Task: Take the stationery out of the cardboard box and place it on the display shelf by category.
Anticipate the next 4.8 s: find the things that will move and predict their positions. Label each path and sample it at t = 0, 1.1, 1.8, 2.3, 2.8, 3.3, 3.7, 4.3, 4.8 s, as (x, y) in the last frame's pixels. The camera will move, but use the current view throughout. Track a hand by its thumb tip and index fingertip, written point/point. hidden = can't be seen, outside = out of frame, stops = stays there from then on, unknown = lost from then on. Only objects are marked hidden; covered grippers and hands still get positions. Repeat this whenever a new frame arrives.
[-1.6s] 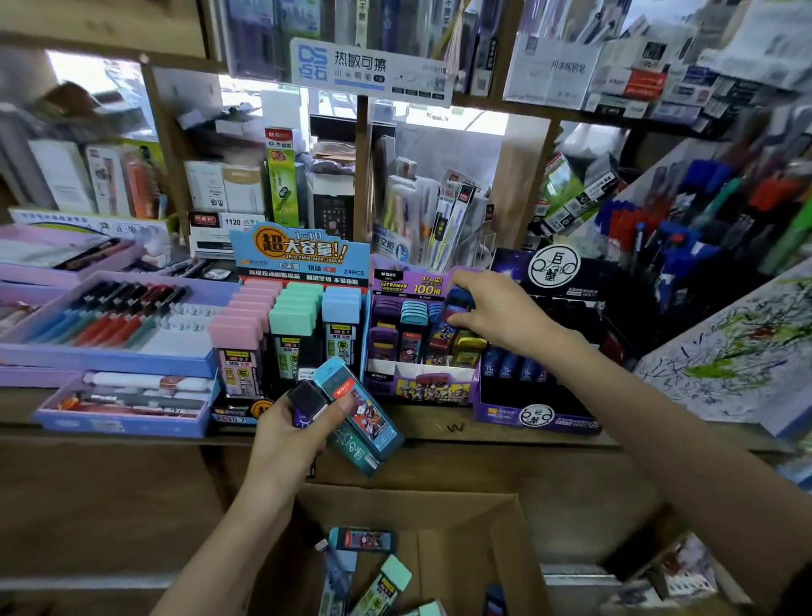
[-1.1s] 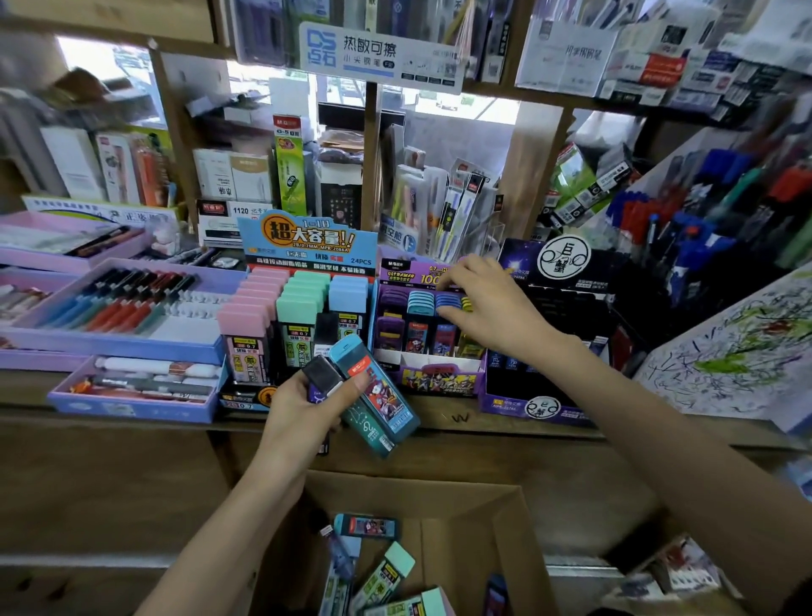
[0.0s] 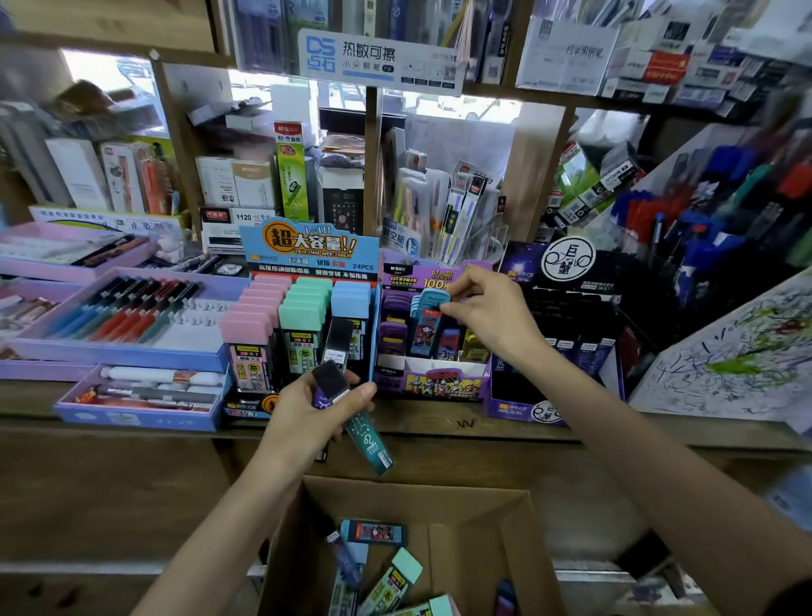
teal cartoon lead case: (428, 324) (417, 338) stops
dark green slim lead tube: (360, 429) (405, 397) (599, 344) (603, 356) (604, 359) hidden hidden hidden hidden
pink-purple slim lead tube: (330, 375) (368, 373) (420, 396) (439, 402) (463, 405) (496, 377) (528, 342) (507, 350) (504, 355)
indigo slim lead tube: hidden hidden hidden hidden hidden (472, 414) (433, 416) (427, 417) (455, 410)
left hand: (369, 387)/(358, 382) (406, 384)/(405, 375) (442, 373)/(459, 388) (471, 379)/(482, 389) (501, 387)/(507, 398) (494, 391)/(499, 404) (441, 386)/(461, 404) (440, 389)/(455, 405) (469, 381)/(485, 398)
right hand: (441, 306)/(450, 299) (421, 382)/(413, 386) (598, 311)/(600, 304) (620, 334)/(625, 321) (618, 332)/(609, 322) (534, 346)/(537, 349) (541, 314)/(550, 309) (513, 330)/(518, 326) (519, 322)/(524, 340)

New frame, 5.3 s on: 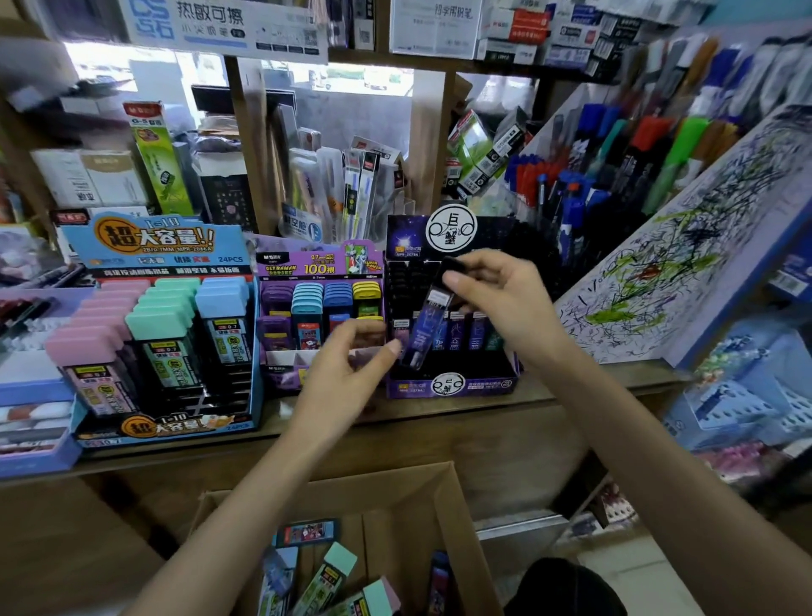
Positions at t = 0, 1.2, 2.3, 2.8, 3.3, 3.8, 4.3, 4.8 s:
indigo slim lead tube: (429, 323) (438, 336) hidden hidden hidden hidden hidden hidden
blue cartoon lead case: (439, 584) (439, 584) (439, 584) (390, 581) (394, 606) (381, 610) (392, 529) (406, 457)
pink-capped wide lead case: hidden outside outside outside outside outside (351, 571) (339, 514)
left hand: (394, 341)/(391, 328) (329, 445)/(333, 432) outside/(407, 592) outside/(335, 572) outside/(325, 612) (316, 593)/(320, 580) (333, 556)/(341, 547) (336, 526)/(337, 494)
right hand: (442, 277)/(443, 270) (427, 339)/(424, 320) (474, 577)/(470, 541) (390, 570)/(399, 570) (384, 613)/(382, 605) (369, 604)/(377, 582) (374, 526)/(377, 496) (387, 446)/(390, 428)

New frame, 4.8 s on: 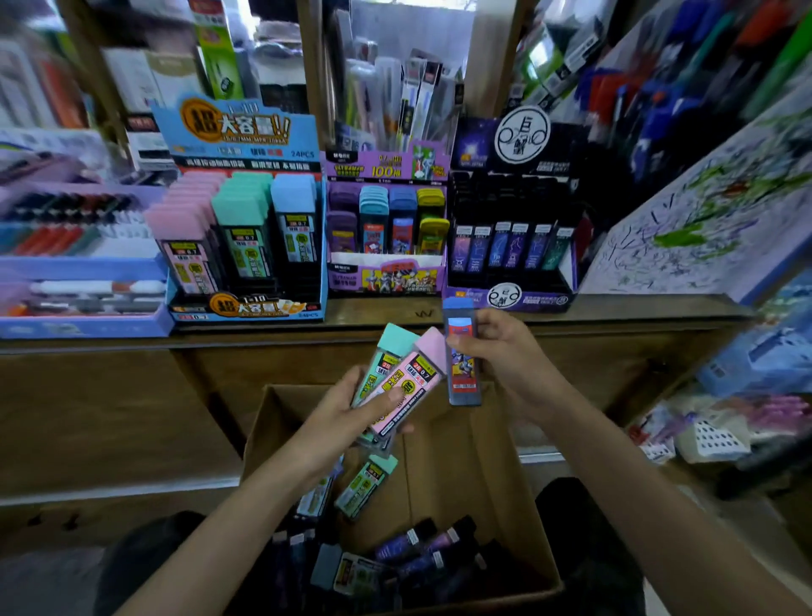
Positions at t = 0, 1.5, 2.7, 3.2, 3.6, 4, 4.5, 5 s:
blue cartoon lead case: (462, 352) (397, 222) hidden (399, 231) stops
pink-capped wide lead case: (406, 385) (316, 267) (324, 205) (184, 246) (172, 260) stops
mint-capped wide lead case: (382, 376) (256, 229) (197, 248) (40, 293) (35, 300) (79, 284) (217, 186) (206, 226)
mint-capped wide lead case: hidden hidden hidden hidden (32, 284) (83, 272) (122, 309) (123, 319)
left hand: (403, 394)/(399, 377) (312, 280)/(310, 265) (201, 260)/(219, 250) (51, 296)/(79, 286) (55, 305)/(72, 286) (105, 286)/(124, 273) (106, 292)/(128, 280) (114, 305)/(131, 295)
right hand: (447, 339)/(449, 324) (404, 201)/(409, 194) (347, 183)/(346, 170) (179, 228)/(184, 203) (178, 250)/(173, 219) (136, 241)/(142, 235) (261, 168)/(267, 154) (235, 214)/(239, 198)

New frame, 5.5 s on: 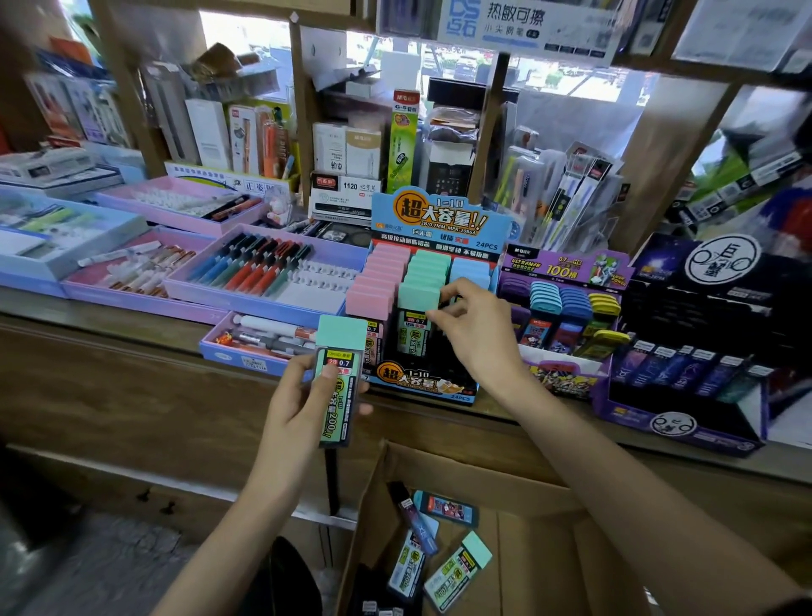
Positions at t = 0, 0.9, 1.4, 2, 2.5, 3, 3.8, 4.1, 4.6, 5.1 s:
mint-capped wide lead case: (337, 381) (447, 299) (414, 320) (414, 331) (408, 333) stops
light blue slim lead tube: hidden hidden hidden hidden hidden outside outside (526, 607) (517, 612) (510, 613)
left hand: (332, 365)/(341, 355) (376, 360)/(347, 319) (367, 366)/(345, 328) (363, 369)/(345, 330) (430, 508)/(430, 482) outside outside/(538, 609) outside/(509, 566) outside/(468, 590) (485, 614)/(479, 605)
right hand: (427, 307)/(434, 299) (465, 279)/(464, 278) (429, 299)/(427, 291) (424, 315)/(439, 333) (501, 438)/(492, 425) outside/(642, 588) outside/(640, 594) outside/(616, 597) (508, 603)/(512, 601) (494, 608)/(496, 604)

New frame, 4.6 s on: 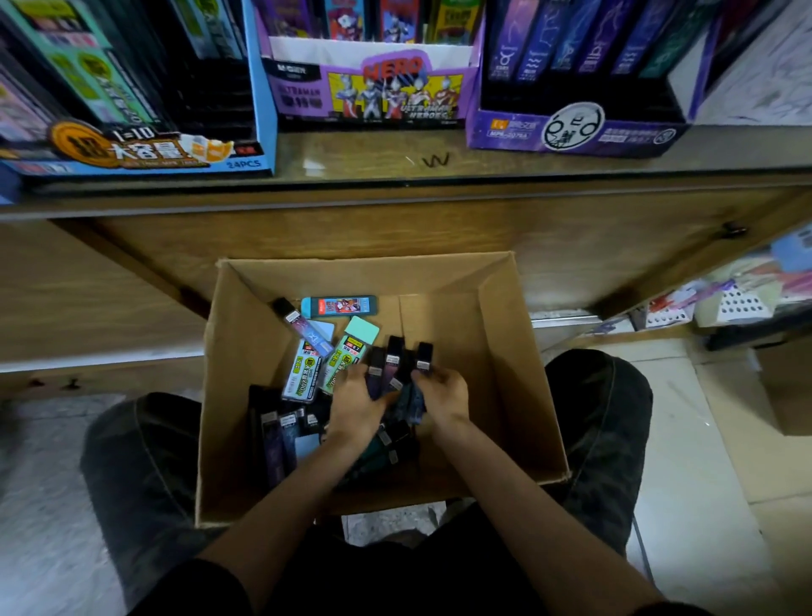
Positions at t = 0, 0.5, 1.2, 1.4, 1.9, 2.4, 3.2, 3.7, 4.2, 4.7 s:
light blue slim lead tube: (420, 378) (413, 381) (410, 372) (417, 353) (498, 271) outside (613, 4) (613, 3) outside outside
dark blue slim lead tube: (392, 366) (395, 377) (395, 368) (399, 347) (440, 273) (458, 156) (449, 108) (459, 107) (528, 125) outside
teal slim lead tube: hidden hidden hidden hidden hidden (490, 210) (486, 165) (498, 159) (534, 37) (515, 87)
dark violet slim lead tube: (374, 375) (380, 378) (383, 380) (387, 364) (419, 294) (423, 184) (409, 144) (423, 146) (469, 153) (450, 134)
left hand: (397, 388)/(376, 373) (393, 387)/(389, 380) (399, 362)/(395, 346) (405, 335)/(401, 330) (452, 261)/(451, 254) (476, 132)/(454, 113) (466, 86)/(444, 45) (485, 87)/(463, 53) (562, 98)/(513, 51) (499, 68)/(487, 37)
right hand: (414, 372)/(419, 369) (402, 380)/(403, 376) (403, 368)/(398, 363) (407, 341)/(404, 337) (471, 251)/(463, 238) outside (577, 10)/outside (566, 10)/(643, 46) (547, 24)/(553, 77) outside

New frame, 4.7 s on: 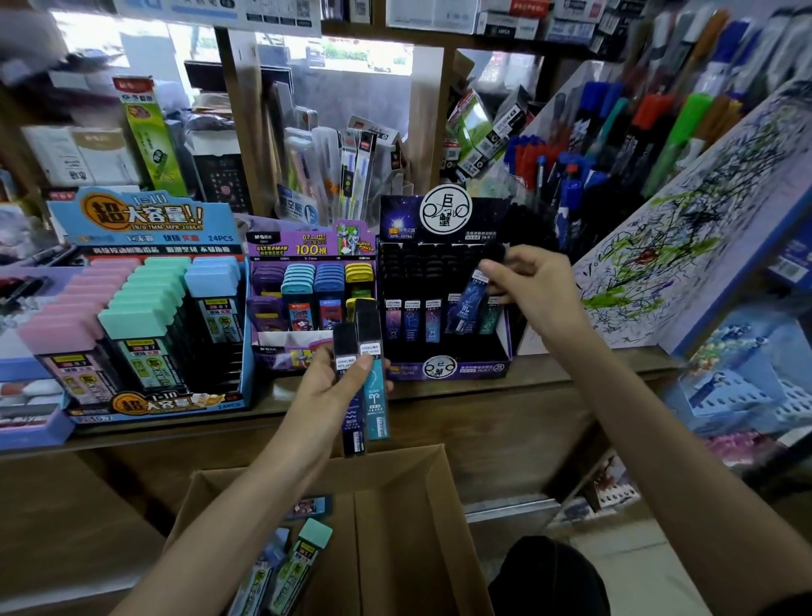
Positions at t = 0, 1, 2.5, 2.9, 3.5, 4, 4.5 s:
dark blue slim lead tube: (473, 298) (452, 319) stops
teal slim lead tube: (373, 371) (375, 376) (481, 313) stops
pink-purple slim lead tube: hidden hidden (379, 366) (383, 367) (409, 376) (469, 330) (503, 311)
dark violet slim lead tube: (349, 389) (352, 395) (362, 397) (366, 398) (392, 403) (362, 381) (362, 388)
left hand: (368, 360)/(368, 339) (369, 366)/(370, 343) (380, 369)/(382, 349) (384, 369)/(387, 352) (408, 370)/(419, 358) (374, 352)/(379, 347) (375, 360)/(381, 362)
right hand: (482, 264)/(487, 271) (448, 291)/(474, 310) (491, 289)/(492, 272) (483, 293)/(486, 284) (430, 332)/(426, 336) (493, 302)/(496, 294) (513, 290)/(509, 276)

